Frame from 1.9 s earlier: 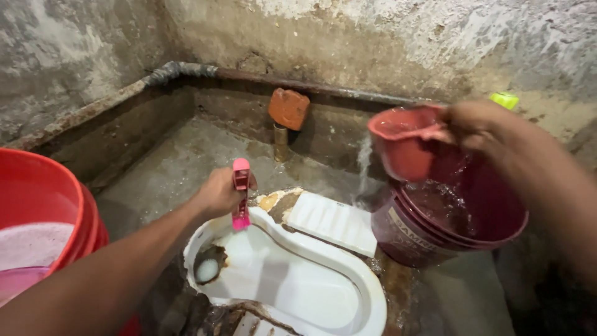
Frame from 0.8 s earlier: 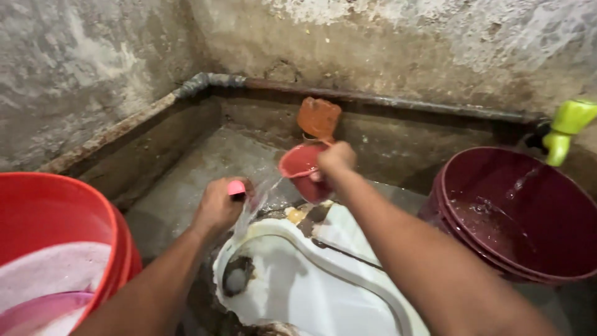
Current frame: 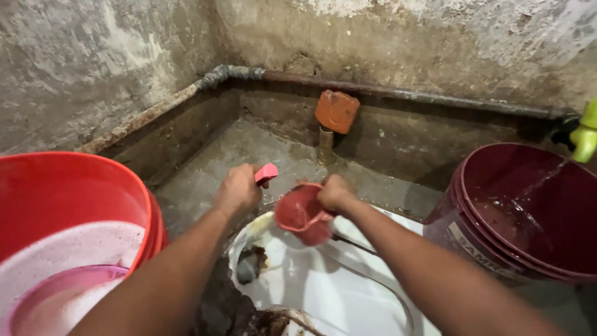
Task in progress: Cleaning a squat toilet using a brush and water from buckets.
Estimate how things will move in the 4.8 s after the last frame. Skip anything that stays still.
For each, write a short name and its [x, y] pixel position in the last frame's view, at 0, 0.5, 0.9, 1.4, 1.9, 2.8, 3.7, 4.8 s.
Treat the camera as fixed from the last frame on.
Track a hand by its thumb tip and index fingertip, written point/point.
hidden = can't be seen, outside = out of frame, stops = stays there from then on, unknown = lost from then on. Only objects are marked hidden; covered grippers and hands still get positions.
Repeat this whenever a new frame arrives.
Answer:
pink scrub brush: [259, 176] [264, 202] [277, 179] [321, 191] [336, 200] [337, 288] outside outside
red plastic mug: [304, 214] [311, 242] [361, 149] [538, 216] [488, 211] [379, 290] outside [418, 331]
left hand: [255, 185]/[265, 182] [277, 207]/[283, 204] [281, 192]/[290, 184] [326, 200]/[330, 196] [341, 219]/[344, 208] [333, 308]/[350, 302] outside outside
right hand: [321, 196]/[319, 195] [312, 219]/[311, 224] [380, 131]/[379, 123] [551, 180]/[552, 181] [498, 230]/[497, 199] [401, 281]/[391, 257] outside/[375, 320] [408, 296]/[393, 284]

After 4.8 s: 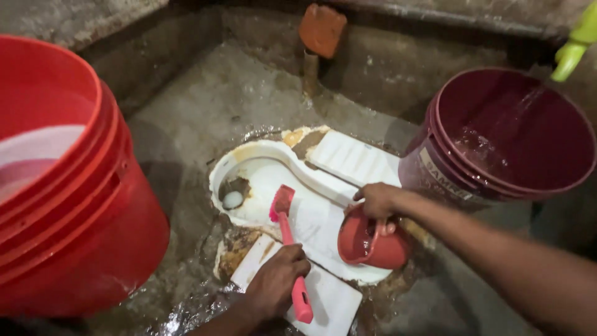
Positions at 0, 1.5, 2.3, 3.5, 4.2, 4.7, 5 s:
pink scrub brush: [290, 247] [326, 129] [292, 125] [285, 135] [268, 116] [271, 109] [256, 109]
red plastic mug: [371, 239] [500, 149] [468, 137] [352, 157] [332, 138] [331, 136] [341, 139]
left hand: [301, 279]/[303, 274] [336, 154]/[334, 150] [302, 150]/[300, 144] [297, 165]/[301, 160] [280, 142]/[282, 138] [278, 142]/[286, 141] [268, 134]/[272, 133]
right hand: [366, 210]/[355, 201] [536, 136]/[531, 142] [468, 141]/[460, 124] [376, 142]/[362, 132] [339, 109]/[332, 108] [336, 105]/[338, 109] [349, 112]/[350, 117]

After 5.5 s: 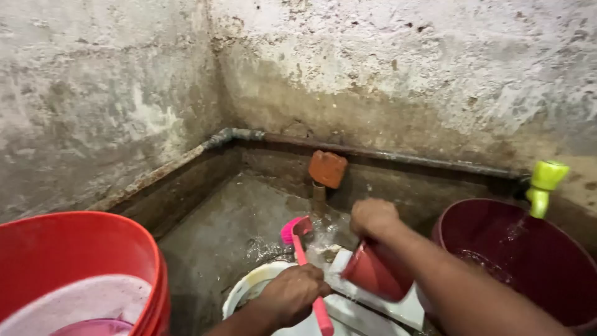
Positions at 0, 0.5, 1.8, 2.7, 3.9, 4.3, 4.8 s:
pink scrub brush: [306, 271] [309, 267] [220, 303] hidden [200, 261] [211, 267] [254, 273]
red plastic mug: [378, 270] [479, 233] [472, 266] stops
translucent pink plastic mug: [93, 329] [93, 329] [93, 329] outside outside [76, 212] [325, 268]
left hand: [312, 300]/[318, 298] [313, 290]/[323, 289] [263, 310]/[264, 298] [226, 332]/[224, 316] [228, 271]/[220, 258] [235, 281]/[235, 268] [269, 290]/[270, 281]
right hand: [363, 230]/[363, 225] [503, 207]/[479, 196] [273, 325]/[273, 298] outside [105, 329]/[81, 317] [122, 184]/[114, 190] [325, 234]/[323, 242]

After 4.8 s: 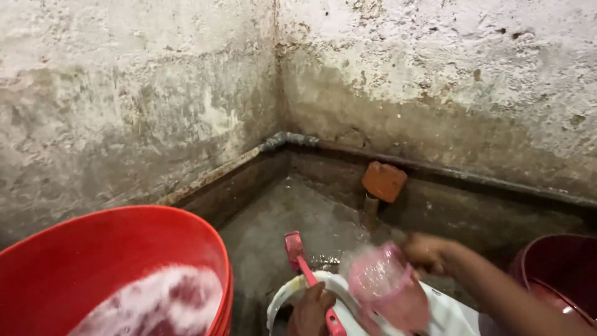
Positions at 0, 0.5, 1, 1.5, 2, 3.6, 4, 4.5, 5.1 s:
pink scrub brush: [311, 279] [307, 256] [310, 262] [307, 260] [310, 263] hidden [289, 236] [307, 253] [340, 243]
translucent pink plastic mug: [387, 285] [348, 252] [409, 320] [379, 264] [364, 245] [114, 292] hidden hidden hidden
left hand: [327, 299]/[326, 290] [324, 287]/[322, 280] [320, 300]/[324, 287] [314, 292]/[319, 284] [318, 297]/[323, 283] unknown
right hand: [389, 250]/[386, 257] [367, 239]/[366, 243] [392, 279]/[389, 285] [404, 253]/[394, 244] [376, 227]/[373, 225] [303, 254]/[306, 240] [307, 269]/[305, 257] [335, 291]/[334, 274] [368, 285]/[360, 266]

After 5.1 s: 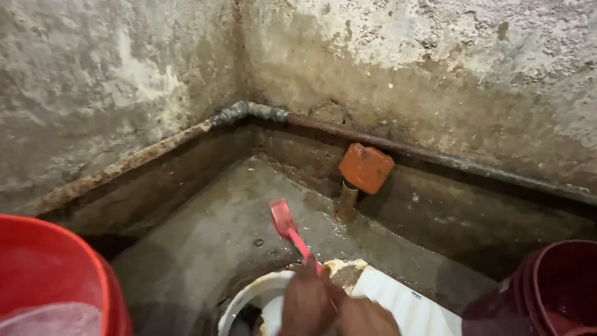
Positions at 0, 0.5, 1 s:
pink scrub brush: [305, 251] [346, 264] [357, 264]
left hand: [329, 283]/[321, 266] [368, 290]/[360, 283] [380, 288]/[374, 277]
right hand: [338, 312]/[329, 282] [385, 314]/[373, 295] [405, 324]/[388, 305]

